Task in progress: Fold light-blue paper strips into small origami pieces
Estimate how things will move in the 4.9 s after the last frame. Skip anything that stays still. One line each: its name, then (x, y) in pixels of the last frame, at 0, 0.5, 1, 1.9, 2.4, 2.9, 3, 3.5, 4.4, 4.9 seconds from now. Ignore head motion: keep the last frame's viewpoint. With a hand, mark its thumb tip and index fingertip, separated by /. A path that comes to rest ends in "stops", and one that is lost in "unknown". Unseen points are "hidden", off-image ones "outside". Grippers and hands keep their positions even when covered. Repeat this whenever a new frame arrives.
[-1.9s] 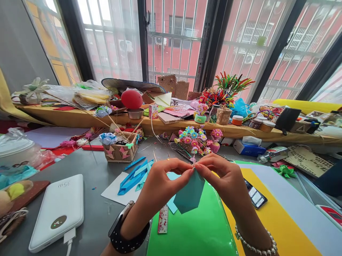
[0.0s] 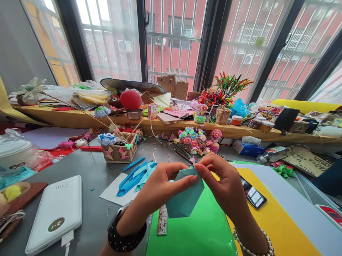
folded light-blue origami paper: (185, 194) (185, 195) (183, 193) (180, 198) (179, 201) (179, 190) (180, 189) (183, 190) (186, 180) (187, 176)
left hand: (201, 179)/(197, 182) (199, 180)/(193, 188) (198, 178)/(192, 185) (194, 181)/(188, 190) (195, 187)/(187, 194) (193, 175)/(185, 182) (194, 175)/(187, 183) (196, 174)/(191, 182) (187, 162)/(189, 166) (190, 165)/(187, 168)
right hand: (197, 165)/(199, 175) (202, 161)/(201, 178) (195, 166)/(196, 176) (192, 170)/(196, 181) (195, 166)/(199, 183) (194, 164)/(197, 178) (194, 165)/(195, 177) (192, 165)/(194, 175) (195, 164)/(194, 168) (193, 165)/(191, 167)

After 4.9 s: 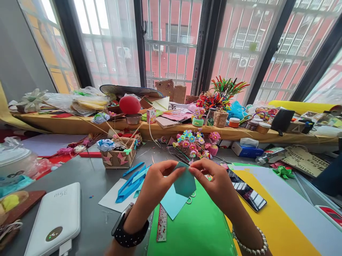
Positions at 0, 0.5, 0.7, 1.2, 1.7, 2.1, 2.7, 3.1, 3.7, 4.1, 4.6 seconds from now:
folded light-blue origami paper: (184, 180) (184, 172) (185, 173) (186, 173) (185, 172) (184, 173) (184, 176) (184, 176) (185, 179) (184, 178) (183, 175)
left hand: (187, 169)/(185, 172) (178, 165)/(177, 164) (179, 169)/(181, 168) (180, 166)/(184, 165) (182, 168)/(183, 167) (181, 169)/(182, 167) (181, 169)/(184, 168) (179, 168)/(184, 169) (182, 172)/(185, 173) (180, 170)/(181, 173) (177, 166)/(177, 171)

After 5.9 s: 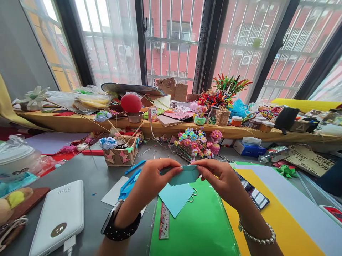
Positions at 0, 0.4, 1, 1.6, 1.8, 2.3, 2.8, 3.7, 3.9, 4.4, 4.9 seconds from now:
folded light-blue origami paper: (184, 175) (185, 178) (185, 181) (187, 180) (184, 172) (184, 163) (187, 168) stops
left hand: (183, 169)/(183, 172) (185, 172)/(184, 176) (186, 172)/(188, 176) (186, 175)/(189, 176) (183, 169)/(184, 173) (185, 165)/(181, 161) (186, 168)/(178, 171) (187, 164)/(188, 163) (187, 166)/(188, 163) (191, 169)/(189, 164) (189, 168)/(187, 167)
right hand: (198, 168)/(190, 168) (198, 167)/(197, 173) (192, 169)/(193, 175) (191, 169)/(189, 175) (209, 156)/(203, 163) (196, 166)/(194, 168) (194, 168)/(191, 166) (198, 167)/(192, 165) (193, 173)/(191, 162) (194, 166)/(190, 165) (195, 164)/(192, 165)

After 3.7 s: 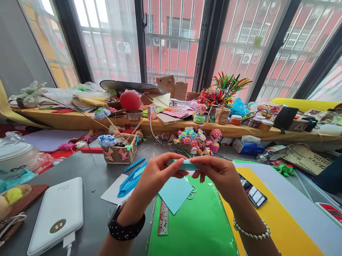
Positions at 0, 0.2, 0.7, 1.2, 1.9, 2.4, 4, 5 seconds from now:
left hand: (186, 161)/(187, 161) (187, 163)/(188, 160) (190, 167)/(189, 161) (188, 165)/(186, 165) (188, 163)/(188, 163) (188, 164)/(188, 164) (177, 166)/(182, 169) (169, 169)/(176, 176)
right hand: (197, 164)/(191, 162) (193, 170)/(190, 160) (193, 164)/(190, 162) (195, 161)/(191, 163) (193, 163)/(190, 163) (193, 164)/(190, 163) (195, 166)/(190, 168) (139, 246)/(134, 214)

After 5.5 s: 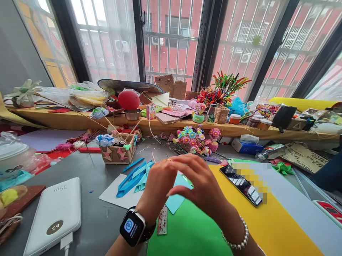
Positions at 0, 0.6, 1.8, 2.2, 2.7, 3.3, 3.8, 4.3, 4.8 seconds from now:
folded light-blue origami paper: hidden (188, 165) (188, 167) (188, 159) (186, 170) (187, 171) (187, 170) (184, 170) (191, 174)
right hand: (166, 198)/(168, 168) (195, 158)/(193, 163) (193, 160)/(193, 166) (191, 162)/(192, 165) (192, 162)/(191, 167) (190, 163)/(189, 166) (190, 162)/(190, 165) (188, 164)/(188, 166) (192, 159)/(193, 164)

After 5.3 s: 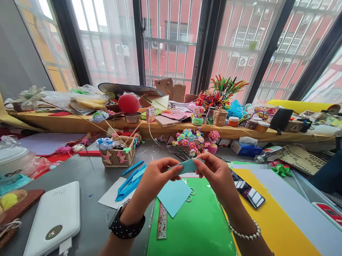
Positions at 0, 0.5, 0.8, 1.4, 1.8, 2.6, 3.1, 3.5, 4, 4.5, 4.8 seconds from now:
folded light-blue origami paper: (188, 166) (181, 164) (179, 165) (181, 168) (182, 170) (185, 170) (183, 169) (182, 167) (179, 163) (170, 158) (188, 175)
left hand: (185, 167)/(184, 170) (181, 159)/(175, 152) (182, 159)/(172, 150) (185, 165)/(176, 152) (186, 166)/(176, 153) (189, 169)/(178, 154) (186, 165)/(173, 153) (185, 163)/(170, 155) (181, 159)/(166, 154) (174, 155)/(159, 151) (191, 170)/(180, 154)
right hand: (195, 161)/(195, 164) (190, 163)/(190, 168) (185, 167)/(184, 173) (183, 173)/(183, 178) (185, 170)/(183, 180) (188, 175)/(189, 179) (186, 172)/(187, 177) (183, 173)/(185, 180) (185, 170)/(186, 177) (189, 167)/(192, 181) (190, 165)/(190, 166)

